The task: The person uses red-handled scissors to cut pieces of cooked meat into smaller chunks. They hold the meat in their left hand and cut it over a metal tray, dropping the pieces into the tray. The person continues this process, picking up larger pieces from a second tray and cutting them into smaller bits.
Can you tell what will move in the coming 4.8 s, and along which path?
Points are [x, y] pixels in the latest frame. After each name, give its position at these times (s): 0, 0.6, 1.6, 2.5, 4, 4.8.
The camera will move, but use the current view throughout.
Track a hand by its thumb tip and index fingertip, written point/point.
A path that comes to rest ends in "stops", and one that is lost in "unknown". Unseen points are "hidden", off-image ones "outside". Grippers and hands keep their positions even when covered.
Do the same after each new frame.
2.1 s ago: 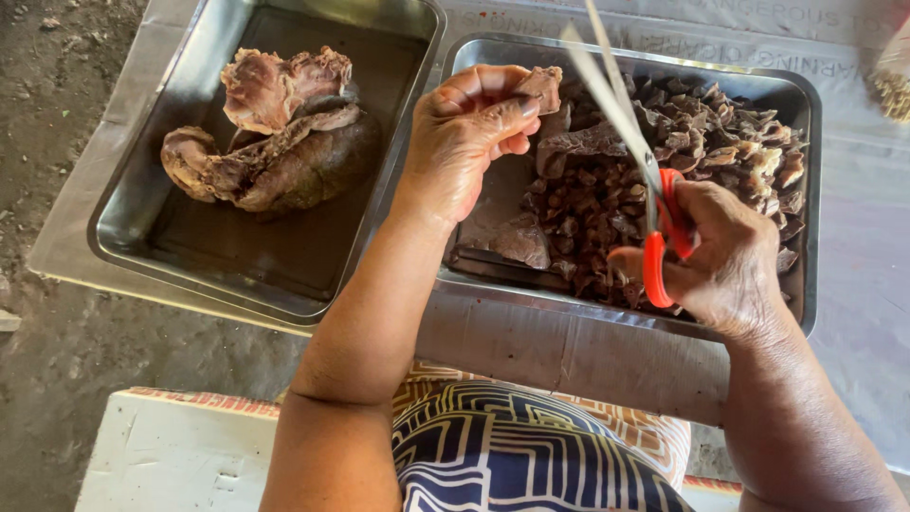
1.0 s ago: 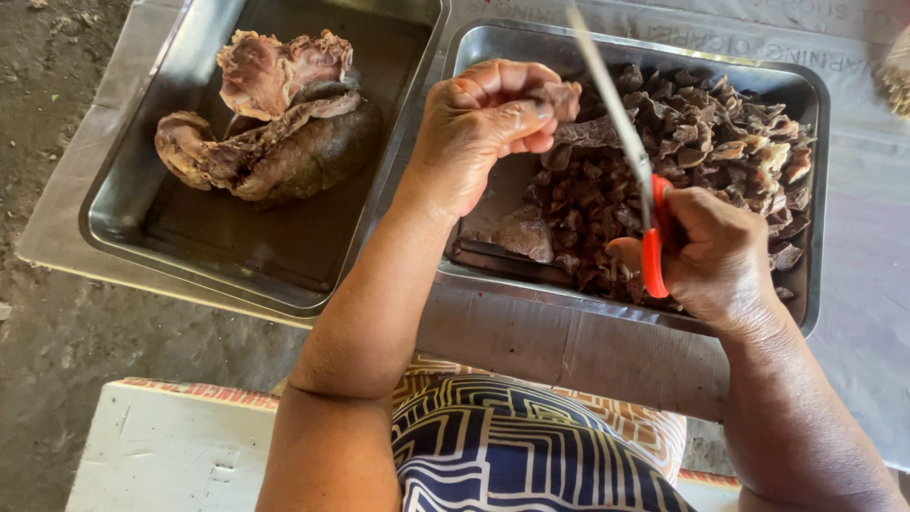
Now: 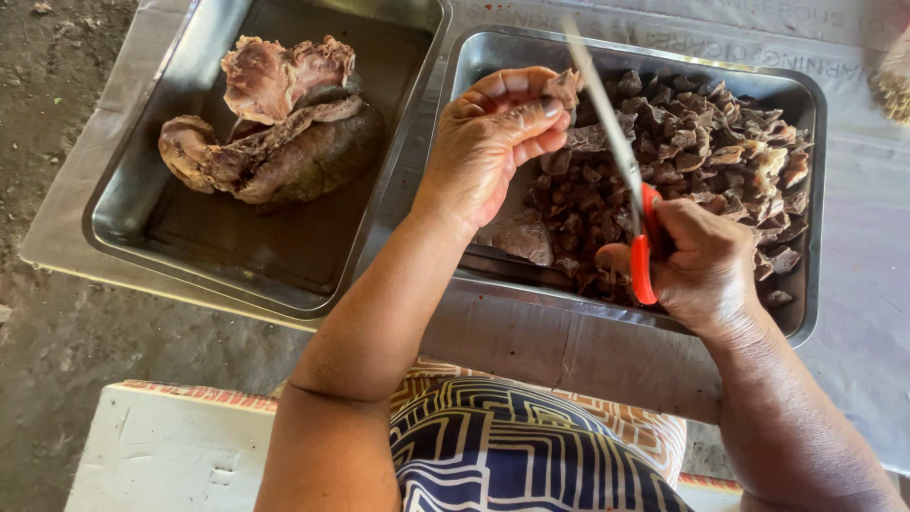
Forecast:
red-handled scissors: [633, 174] [619, 174] [823, 112] [735, 100] [631, 144] [642, 144]
flat brown meat slice: [589, 138] [589, 138] [589, 138] [601, 79] [568, 49] [568, 62]
left hand: [548, 101]/[555, 83] [560, 105]/[561, 93] [488, 165]/[504, 159] [589, 105]/[588, 79] [560, 69]/[581, 58] [568, 80]/[576, 61]
right hand: [606, 256]/[654, 232] [598, 267]/[651, 219] [736, 153]/[785, 134] [674, 188]/[710, 157] [613, 229]/[657, 190] [616, 237]/[665, 187]

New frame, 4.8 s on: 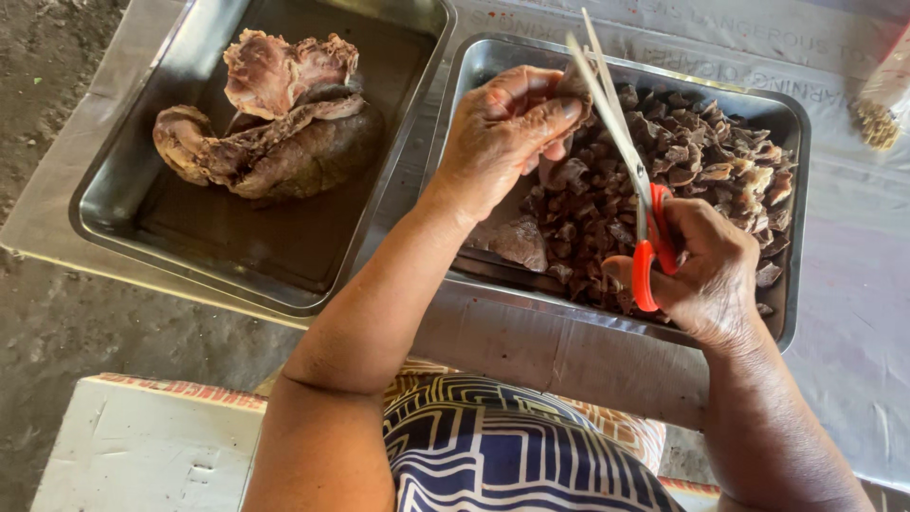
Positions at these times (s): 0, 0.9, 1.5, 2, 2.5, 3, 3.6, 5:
left hand: [571, 106]/[579, 87] [556, 101]/[563, 85] [564, 102]/[575, 89] [571, 108]/[573, 101] [553, 100]/[562, 75] [558, 110]/[562, 103] [545, 102]/[558, 86] [556, 100]/[561, 84]
right hand: [610, 262]/[659, 216] [618, 255]/[662, 219] [612, 271]/[661, 208] [601, 263]/[644, 224] [619, 268]/[664, 210] [618, 261]/[654, 227] [617, 274]/[638, 232] [603, 276]/[645, 218]

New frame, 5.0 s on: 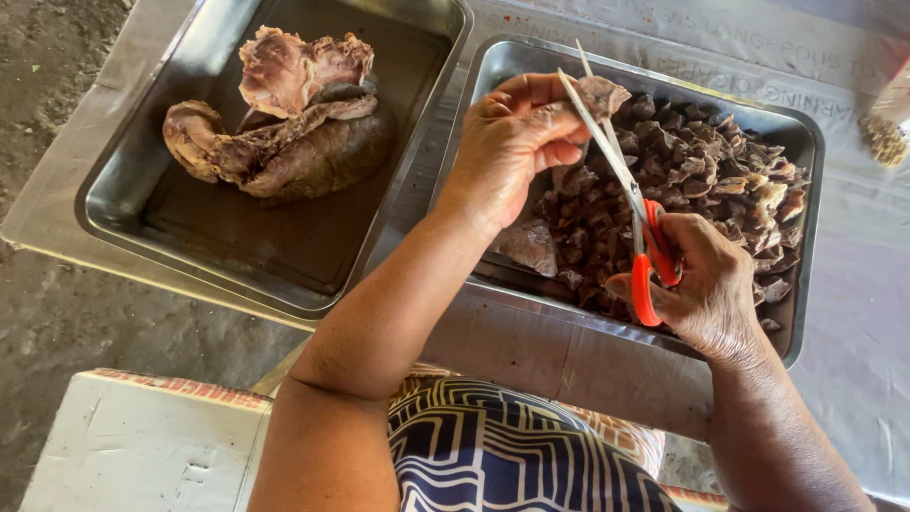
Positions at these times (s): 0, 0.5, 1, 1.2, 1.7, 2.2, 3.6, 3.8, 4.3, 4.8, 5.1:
red-handled scissors: [633, 188] [649, 174] [634, 186] [636, 181] [633, 185] [646, 175] [802, 150] [799, 151] [776, 146] [663, 164] [643, 172]
long brown meat strip: [567, 174] [567, 174] [567, 174] [567, 174] [567, 174] [567, 174] [567, 174] [585, 147] [611, 104] [592, 82] [598, 108]
left hand: [571, 106]/[576, 91] [576, 100]/[591, 93] [578, 111]/[586, 92] [573, 101]/[577, 88] [576, 108]/[588, 95] [568, 96]/[574, 82] [525, 150]/[514, 160] [557, 159]/[529, 160] [559, 76]/[567, 94] [543, 92]/[565, 48] [560, 116]/[593, 79]
right hand: [611, 283]/[654, 226] [627, 265]/[662, 232] [615, 275]/[662, 223] [625, 266]/[663, 231] [614, 278]/[657, 229] [628, 266]/[663, 228] [758, 206]/[775, 188] [758, 207]/[773, 192] [734, 200]/[754, 183] [641, 255]/[683, 206] [625, 263]/[667, 209]

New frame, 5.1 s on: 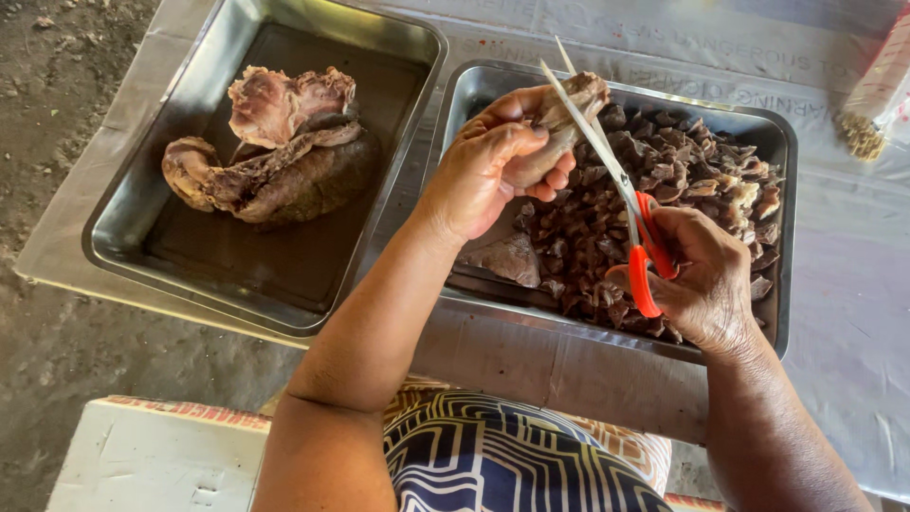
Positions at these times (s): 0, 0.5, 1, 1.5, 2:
long brown meat strip: [557, 128] [551, 129] [534, 126] [541, 137] [538, 141]
left hand: [536, 132]/[567, 95] [537, 139]/[569, 99] [525, 127]/[555, 96] [522, 138]/[549, 107] [521, 144]/[556, 119]
right hand: [612, 270]/[650, 215] [612, 271]/[641, 226] [627, 271]/[667, 211] [634, 256]/[655, 227] [626, 257]/[648, 231]

